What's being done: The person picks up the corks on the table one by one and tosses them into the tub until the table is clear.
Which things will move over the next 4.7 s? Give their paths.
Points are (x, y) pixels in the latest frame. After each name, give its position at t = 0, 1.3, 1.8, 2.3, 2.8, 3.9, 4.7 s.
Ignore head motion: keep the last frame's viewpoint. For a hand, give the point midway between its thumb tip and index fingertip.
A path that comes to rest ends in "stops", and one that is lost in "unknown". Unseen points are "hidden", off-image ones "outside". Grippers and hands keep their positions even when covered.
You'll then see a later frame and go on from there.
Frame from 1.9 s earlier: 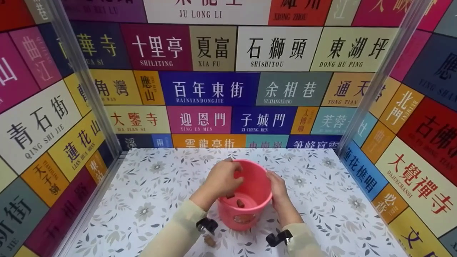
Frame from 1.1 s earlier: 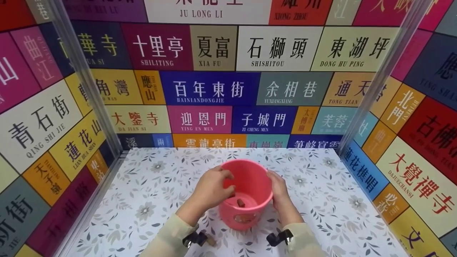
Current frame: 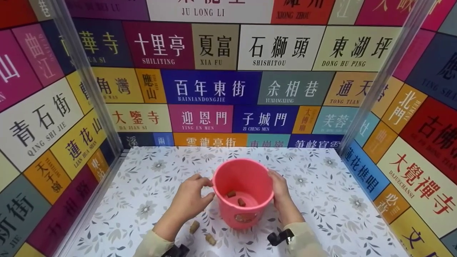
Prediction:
left hand: (219, 186) (208, 203) (208, 209) (208, 214) (207, 218) stops

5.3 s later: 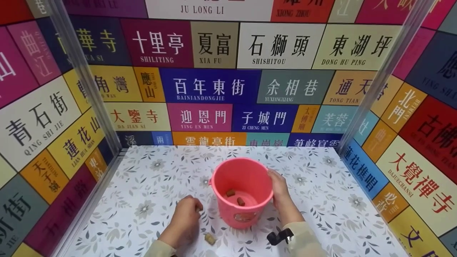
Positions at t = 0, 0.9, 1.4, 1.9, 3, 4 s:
tan cork: (197, 207) (199, 188) (202, 181) (209, 173) (232, 166) (245, 170)
left hand: (204, 208) (205, 188) (209, 179) (216, 171) (238, 165) (252, 170)

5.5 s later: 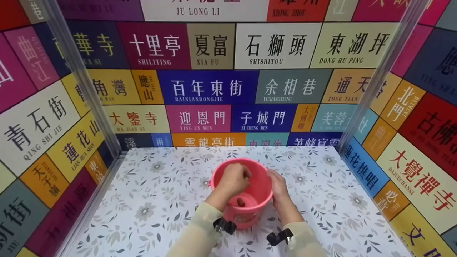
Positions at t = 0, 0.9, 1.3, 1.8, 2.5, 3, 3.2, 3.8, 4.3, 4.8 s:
left hand: (254, 177) (251, 181) (248, 186) (245, 191) (236, 200) (232, 206) (231, 208) (227, 216) (225, 222) (222, 227)

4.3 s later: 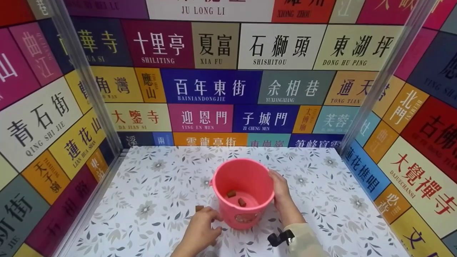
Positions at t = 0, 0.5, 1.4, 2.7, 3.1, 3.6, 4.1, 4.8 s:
pale tan cork: hidden hidden hidden (213, 239) (213, 239) (214, 239) (207, 229) (204, 220)
left hand: (226, 222) (223, 227) (222, 233) (221, 237) (221, 238) (222, 237) (216, 229) (214, 218)

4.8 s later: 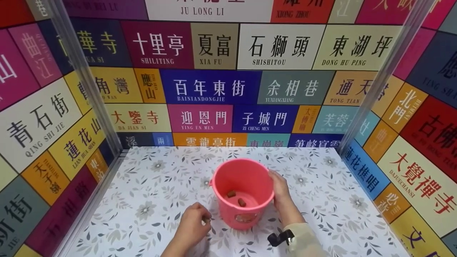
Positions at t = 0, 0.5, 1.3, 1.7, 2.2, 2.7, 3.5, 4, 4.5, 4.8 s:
pale tan cork: (204, 221) (203, 214) (202, 203) (204, 197) (207, 192) (211, 190) (226, 183) (232, 179) (238, 174) (242, 171)
left hand: (214, 218) (213, 211) (211, 202) (213, 194) (215, 191) (220, 187) (237, 184) (241, 181) (245, 175) (250, 172)

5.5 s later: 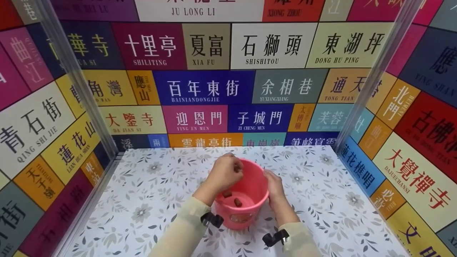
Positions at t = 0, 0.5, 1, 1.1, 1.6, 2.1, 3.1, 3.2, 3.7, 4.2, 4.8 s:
left hand: (245, 169) (248, 169) (248, 170) (248, 170) (246, 171) (245, 171) (231, 179) (228, 180) (220, 186) (213, 189) (208, 193)

